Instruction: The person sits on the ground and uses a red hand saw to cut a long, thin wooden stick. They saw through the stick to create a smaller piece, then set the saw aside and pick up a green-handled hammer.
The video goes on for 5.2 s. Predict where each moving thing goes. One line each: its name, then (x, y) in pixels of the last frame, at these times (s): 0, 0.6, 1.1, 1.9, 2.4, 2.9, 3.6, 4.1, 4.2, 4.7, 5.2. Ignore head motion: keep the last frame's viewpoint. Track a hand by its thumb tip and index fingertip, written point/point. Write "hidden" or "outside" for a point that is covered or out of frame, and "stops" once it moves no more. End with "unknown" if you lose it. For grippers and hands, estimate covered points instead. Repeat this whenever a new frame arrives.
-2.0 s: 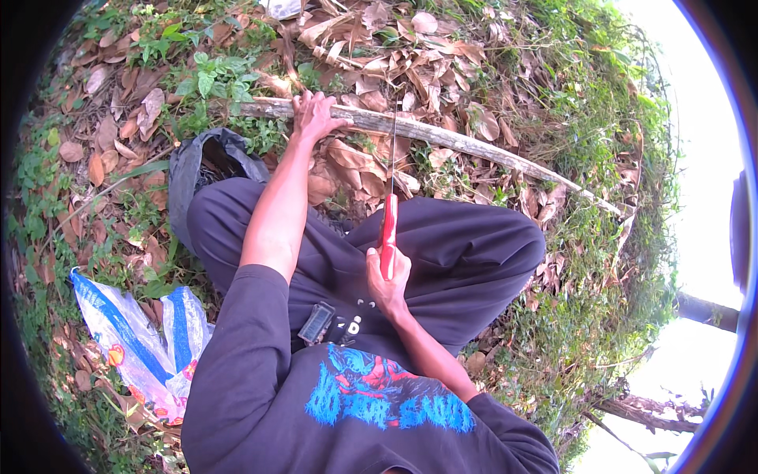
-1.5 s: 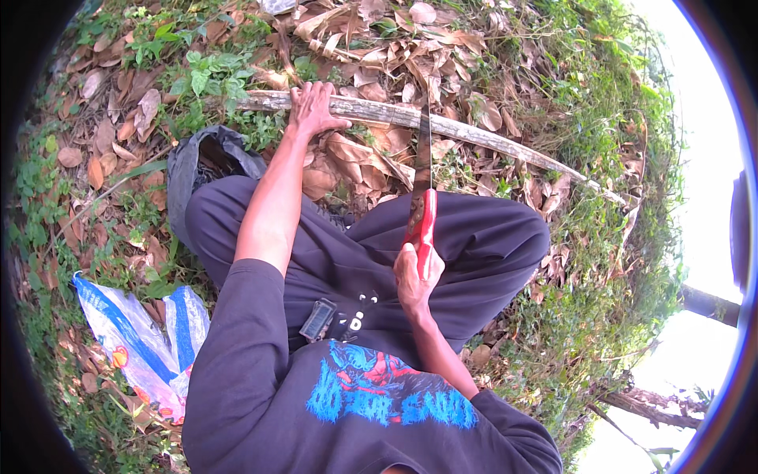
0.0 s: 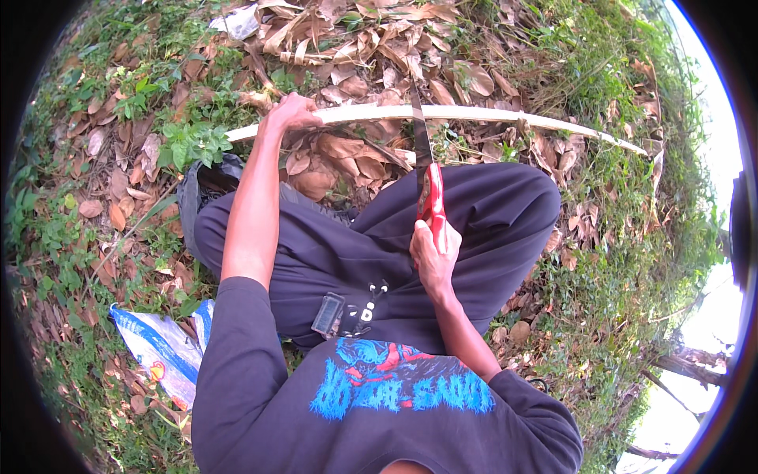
red-handled hand saw: (431, 169) (409, 169) (417, 167) (404, 162) (400, 164) (416, 173) (405, 157) (407, 161) (408, 155) (410, 158) (418, 170)
long thin wooden stick: (448, 113) (440, 110) (439, 111) (434, 110) stops
left hand: (318, 123)/(312, 113) (321, 122)/(311, 111) (322, 122)/(311, 110) (323, 120)/(323, 105) (350, 118)/(327, 103) stops
right hand: (418, 221)/(421, 237) (406, 227)/(409, 239) (420, 227)/(418, 233) (407, 219)/(412, 233) (396, 222)/(402, 237) (424, 231)/(433, 244) (406, 211)/(412, 227) (413, 220)/(420, 234) (413, 209)/(419, 223) (413, 213)/(422, 228) (424, 229)/(431, 244)

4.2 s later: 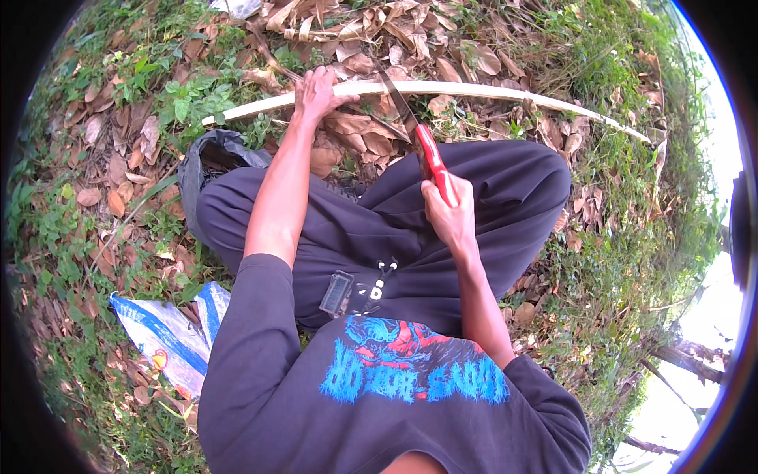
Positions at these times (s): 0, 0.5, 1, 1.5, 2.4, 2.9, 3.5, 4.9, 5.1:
red-handled hand saw: (419, 129) (421, 132) (431, 144) (416, 132) (418, 120) (412, 114) (408, 117) (426, 144) (423, 128)
right hand: (424, 184)/(430, 198) (425, 188)/(434, 203) (436, 204)/(443, 219) (416, 186)/(424, 201) (422, 170)/(431, 186) (416, 164)/(425, 178) (409, 169)/(418, 183) (427, 204)/(432, 217) (426, 184)/(433, 198)

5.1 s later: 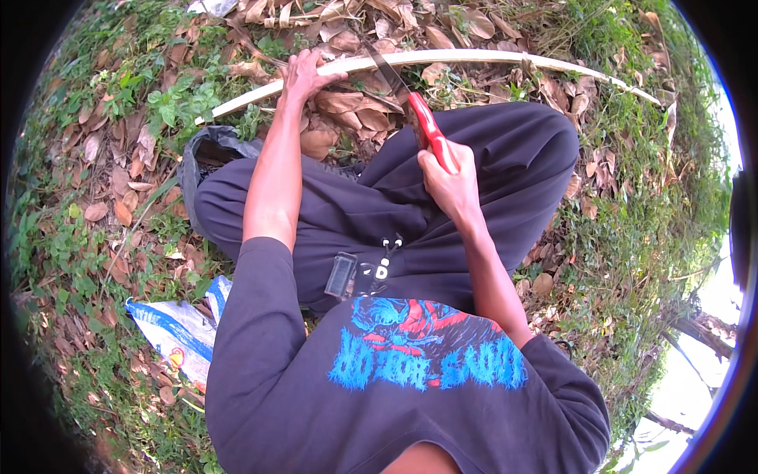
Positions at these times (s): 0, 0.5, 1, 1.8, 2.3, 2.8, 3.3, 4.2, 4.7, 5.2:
red-handled hand saw: (412, 98) (407, 90) (400, 83) (404, 102) (401, 104) (404, 84) (391, 85) (396, 95) (407, 78) (406, 85)
right hand: (423, 156)/(431, 170) (418, 142)/(429, 156) (409, 136)/(421, 150) (410, 160)/(422, 172) (405, 165)/(415, 175) (395, 143)/(404, 150) (382, 144)/(389, 137) (388, 158)/(410, 163) (415, 122)/(425, 137) (413, 136)/(424, 149)

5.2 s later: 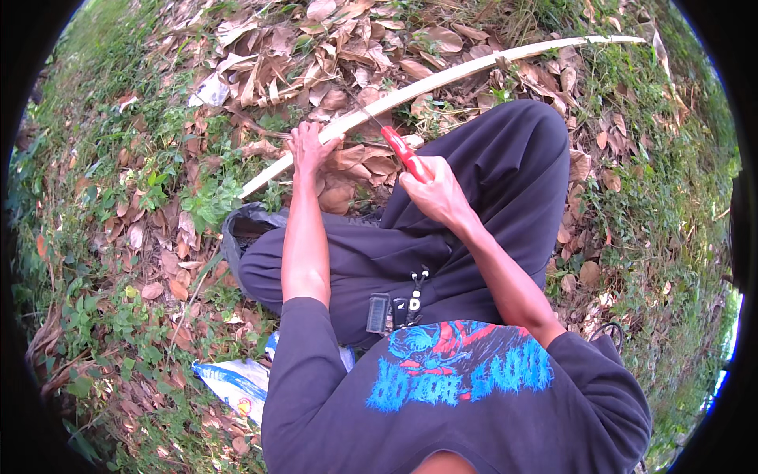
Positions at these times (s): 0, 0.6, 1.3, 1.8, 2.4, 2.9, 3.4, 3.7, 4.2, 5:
red-handled hand saw: (386, 132) (391, 152) (381, 125) (388, 140) (381, 133) (384, 127) (383, 129) (388, 163) (397, 153) (396, 146)
right hand: (407, 176)/(422, 184) (411, 202)/(422, 209) (400, 164)/(415, 172) (409, 185)/(418, 195) (404, 176)/(416, 186) (409, 172)/(420, 182) (404, 171)/(415, 181) (406, 210)/(416, 220) (412, 202)/(422, 212) (417, 195)/(428, 203)

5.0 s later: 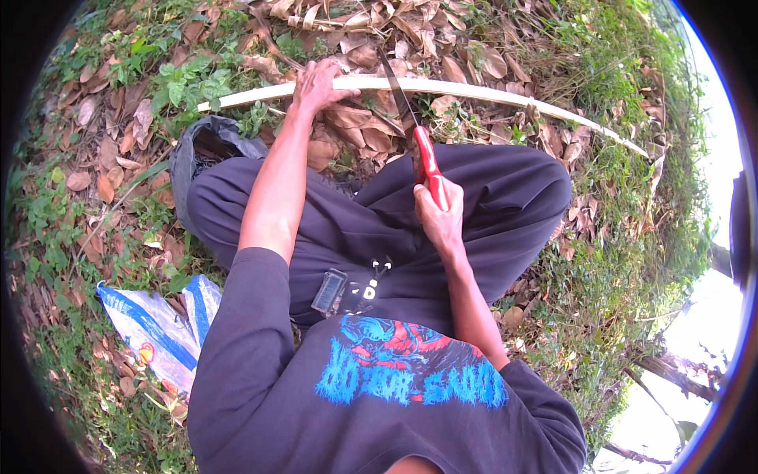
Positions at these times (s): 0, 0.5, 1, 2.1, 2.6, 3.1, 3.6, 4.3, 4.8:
red-handled hand saw: (419, 132) (411, 121) (421, 124) (407, 126) (415, 126) (410, 109) (400, 106) (407, 101) (411, 108)
long thin wooden stick: (443, 88) (445, 87) (442, 84) (434, 83) (436, 84) (438, 82) (442, 85) (473, 93) (473, 93)
left hand: (358, 96)/(338, 72) (357, 95)/(337, 72) (353, 92)/(334, 75) (344, 92)/(329, 75) (345, 93)/(330, 76) (347, 88)/(331, 73) (347, 90)/(332, 73) (409, 186)/(413, 169) (411, 230)/(413, 217)
right hand: (416, 187)/(422, 199) (409, 175)/(415, 188) (420, 180)/(428, 194) (401, 181)/(407, 192) (411, 179)/(416, 188) (398, 159)/(403, 168) (386, 160)/(391, 171) (401, 152)/(406, 160) (405, 158)/(408, 166)

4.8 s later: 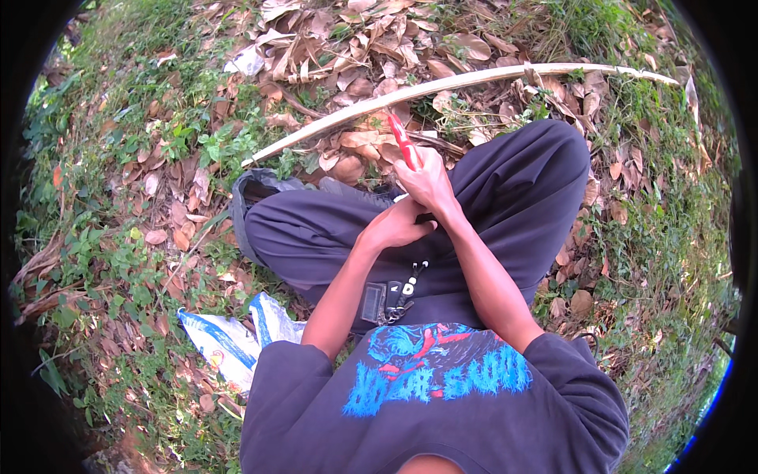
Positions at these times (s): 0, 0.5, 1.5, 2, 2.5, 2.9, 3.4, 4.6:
red-handled hand saw: (392, 118) (397, 126) (403, 117) (396, 125) (400, 137) (405, 125) (399, 118) (406, 135)
left hand: (432, 226)/(435, 215) (363, 121)/(348, 104) (365, 116)/(348, 94) (368, 116)/(347, 92) stops
right hand: (400, 162)/(410, 169) (406, 171)/(412, 178) (416, 157)/(424, 166) (406, 171)/(418, 182) (407, 185)/(417, 196) (420, 171)/(424, 177) (413, 161)/(418, 168) (419, 182)/(424, 190)

